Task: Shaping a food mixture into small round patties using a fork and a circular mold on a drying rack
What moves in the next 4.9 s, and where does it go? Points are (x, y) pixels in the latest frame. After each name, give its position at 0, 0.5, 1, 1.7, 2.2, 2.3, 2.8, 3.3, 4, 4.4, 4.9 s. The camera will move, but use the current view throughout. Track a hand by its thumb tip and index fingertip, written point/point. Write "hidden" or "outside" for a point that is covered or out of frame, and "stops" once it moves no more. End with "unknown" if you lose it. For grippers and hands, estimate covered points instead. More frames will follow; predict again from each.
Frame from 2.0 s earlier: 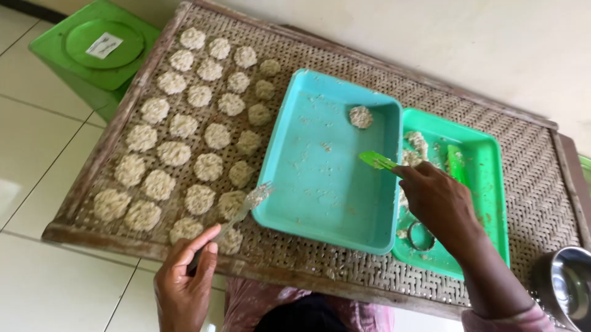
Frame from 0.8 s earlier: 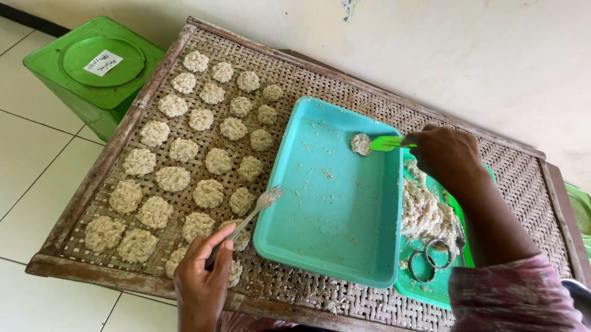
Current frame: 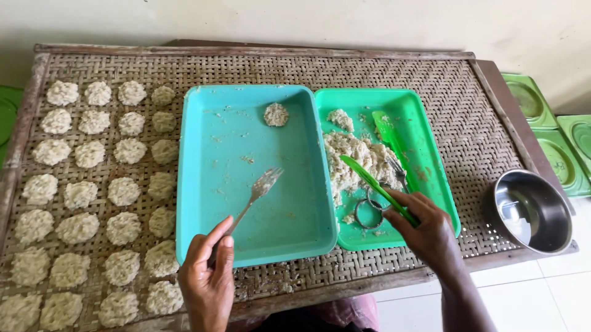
metal fork: (248, 207) (224, 192) (210, 183) (220, 176) (242, 173) (239, 176) (225, 179) (231, 178) (220, 198) (219, 192) (218, 156)
green plastic spatula: (371, 181) (420, 149) (421, 127) (442, 117) (449, 114) (445, 114) (444, 111) (474, 94) (304, 144) (311, 135) (311, 135)
light blue plastic tray: (256, 172) (253, 172) (258, 175) (266, 171) (280, 171) (273, 172) (260, 169) (272, 171) (275, 177) (267, 179) (272, 177)
green plastic tray: (386, 167) (386, 167) (389, 167) (406, 166) (406, 160) (402, 162) (395, 159) (395, 151) stops
left hand: (232, 241)/(228, 221) (213, 227)/(207, 209) (201, 210)/(196, 194) (208, 200)/(205, 186) (228, 207)/(228, 186) (221, 207)/(224, 191) (208, 207)/(205, 192) (214, 206)/(215, 193) (209, 227)/(207, 210) (209, 215)/(204, 201) (204, 179)/(204, 164)
right hand: (387, 216)/(385, 191) (434, 175)/(443, 167) (432, 150)/(437, 144) (448, 140)/(454, 134) (457, 138)/(464, 133) (451, 142)/(460, 135) (446, 139)/(456, 135) (467, 130)/(473, 122) (332, 157)/(320, 145) (331, 144)/(328, 134) (333, 143)/(331, 146)

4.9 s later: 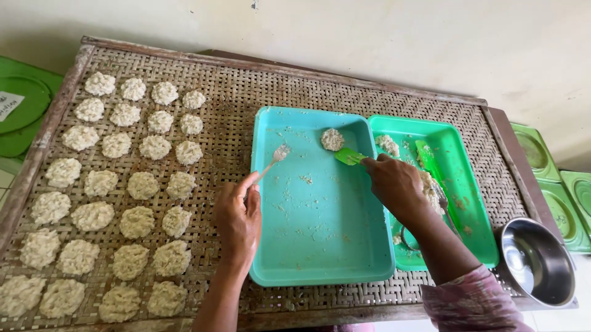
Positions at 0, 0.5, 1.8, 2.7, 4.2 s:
metal fork: (269, 167) (275, 171) (191, 90) (198, 99) (173, 95)
green plastic spatula: (352, 158) (341, 146) (223, 86) (217, 91) (227, 88)
light blue plastic tray: (320, 195) (327, 197) (287, 188) stops
small round rice patty: (332, 139) (332, 135) (207, 95) (210, 101) (211, 99)
left hand: (252, 188)/(253, 173) (260, 189)/(263, 178) (178, 97)/(183, 95) (183, 102)/(189, 109) (164, 105)/(171, 113)
right hand: (375, 169)/(369, 171) (359, 162)/(354, 159) (250, 78)/(238, 78) (249, 81)/(235, 79) (270, 79)/(243, 72)

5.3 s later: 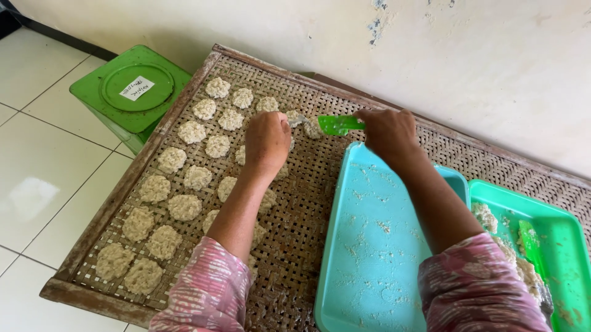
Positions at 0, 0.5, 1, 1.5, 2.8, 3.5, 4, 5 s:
metal fork: (294, 120) (295, 117) (295, 115) (287, 102) (357, 280) (332, 262) (331, 257) (334, 234)
green plastic spatula: (341, 124) (340, 120) (341, 110) (330, 120) outside (442, 330) outside outside
light blue plastic tray: (390, 242) (390, 242) (390, 242) (390, 242) (414, 262) (401, 262) (403, 252) (405, 233)
left hand: (282, 125)/(287, 128) (284, 126)/(287, 129) (284, 122)/(287, 124) (275, 109)/(276, 112) (332, 305)/(337, 284) (310, 293)/(313, 272) (314, 289)/(313, 269) (321, 268)/(316, 251)
right hand: (377, 128)/(363, 118) (377, 127)/(361, 117) (376, 122)/(363, 108) (367, 125)/(350, 115) outside outside outside outside

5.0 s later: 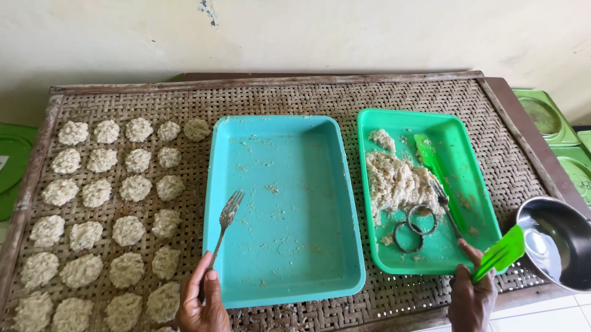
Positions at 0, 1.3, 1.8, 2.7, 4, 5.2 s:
metal fork: (221, 236) (225, 232) (227, 240) (239, 274) (175, 301) (264, 290)
green plastic spatula: (499, 255) (473, 156) (467, 144) (429, 207) (230, 234) (403, 213)
green plastic tray: (426, 189) (422, 192) (408, 190) stops
metal ring mold: (422, 219) (422, 219) (422, 219) (422, 219) (241, 268) (237, 258)
left hand: (214, 276)/(209, 261) (216, 273)/(213, 258) (213, 283)/(211, 266) (218, 330)/(240, 316) outside (244, 329)/(244, 317)
right hand: (459, 272)/(459, 248) (472, 174)/(472, 174) (472, 171)/(480, 153) (436, 233)/(445, 228) (257, 251)/(263, 248) (411, 243)/(418, 237)

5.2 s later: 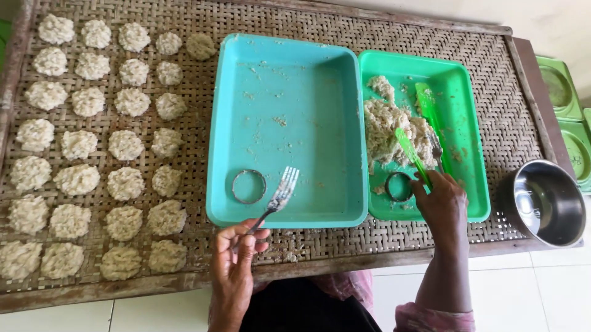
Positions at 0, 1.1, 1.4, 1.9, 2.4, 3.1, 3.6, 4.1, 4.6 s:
metal fork: (272, 208) (272, 200) (274, 199) (263, 202) (260, 202) (272, 205) (297, 207) (303, 210) (277, 201)
green plastic spatula: (412, 156) (411, 158) (431, 154) (279, 146) (271, 148) (339, 157) (455, 177) (475, 168) (422, 160)
metal ring mold: (399, 186) (401, 193) (414, 189) (293, 178) (284, 178) (283, 171) stops
left hand: (251, 240)/(251, 231) (254, 233)/(253, 222) (256, 233)/(257, 224) (247, 239)/(248, 231) (244, 239)/(245, 231) (252, 242)/(248, 231) (273, 235)/(275, 226) (289, 242)/(291, 238) (255, 236)/(261, 231)
right hand: (415, 184)/(422, 180) (418, 194)/(424, 192) (430, 188)/(436, 185) (306, 166)/(308, 158) (297, 170)/(292, 156) (346, 186)/(352, 168) (465, 205)/(471, 198) (468, 197)/(467, 181) (439, 187)/(442, 175)

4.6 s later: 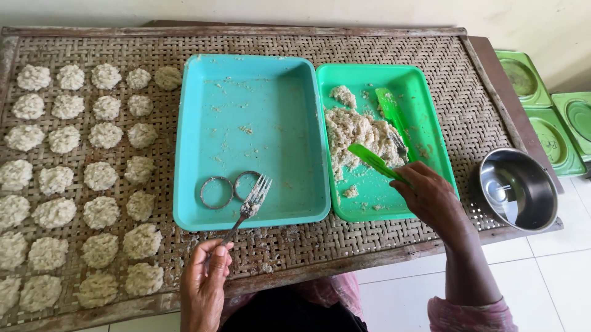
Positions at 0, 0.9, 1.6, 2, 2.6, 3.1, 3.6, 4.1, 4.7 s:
metal fork: (243, 217) (230, 221) (229, 221) (225, 221) (188, 220) (175, 230) (188, 226) (193, 228) (196, 224)
green plastic spatula: (376, 162) (357, 161) (360, 161) (362, 163) (384, 160) (238, 189) (235, 190) (237, 185) (237, 181)
small lump of rice mixture: hidden hidden hidden hidden (358, 161) (213, 193) (210, 196) stops
left hand: (222, 253)/(230, 248) (209, 257)/(213, 251) (208, 258)/(214, 254) (207, 258)/(213, 252) (169, 265)/(171, 248) (157, 269)/(154, 254) (171, 259)/(170, 248) (175, 260)/(171, 248) (178, 256)/(177, 245)
right hand: (395, 186)/(396, 174) (385, 175)/(373, 159) (393, 160)/(377, 158) (388, 161)/(378, 159) (409, 170)/(398, 160) (275, 199)/(259, 184) (270, 198)/(257, 185) (268, 196)/(257, 180) (274, 197)/(256, 180)

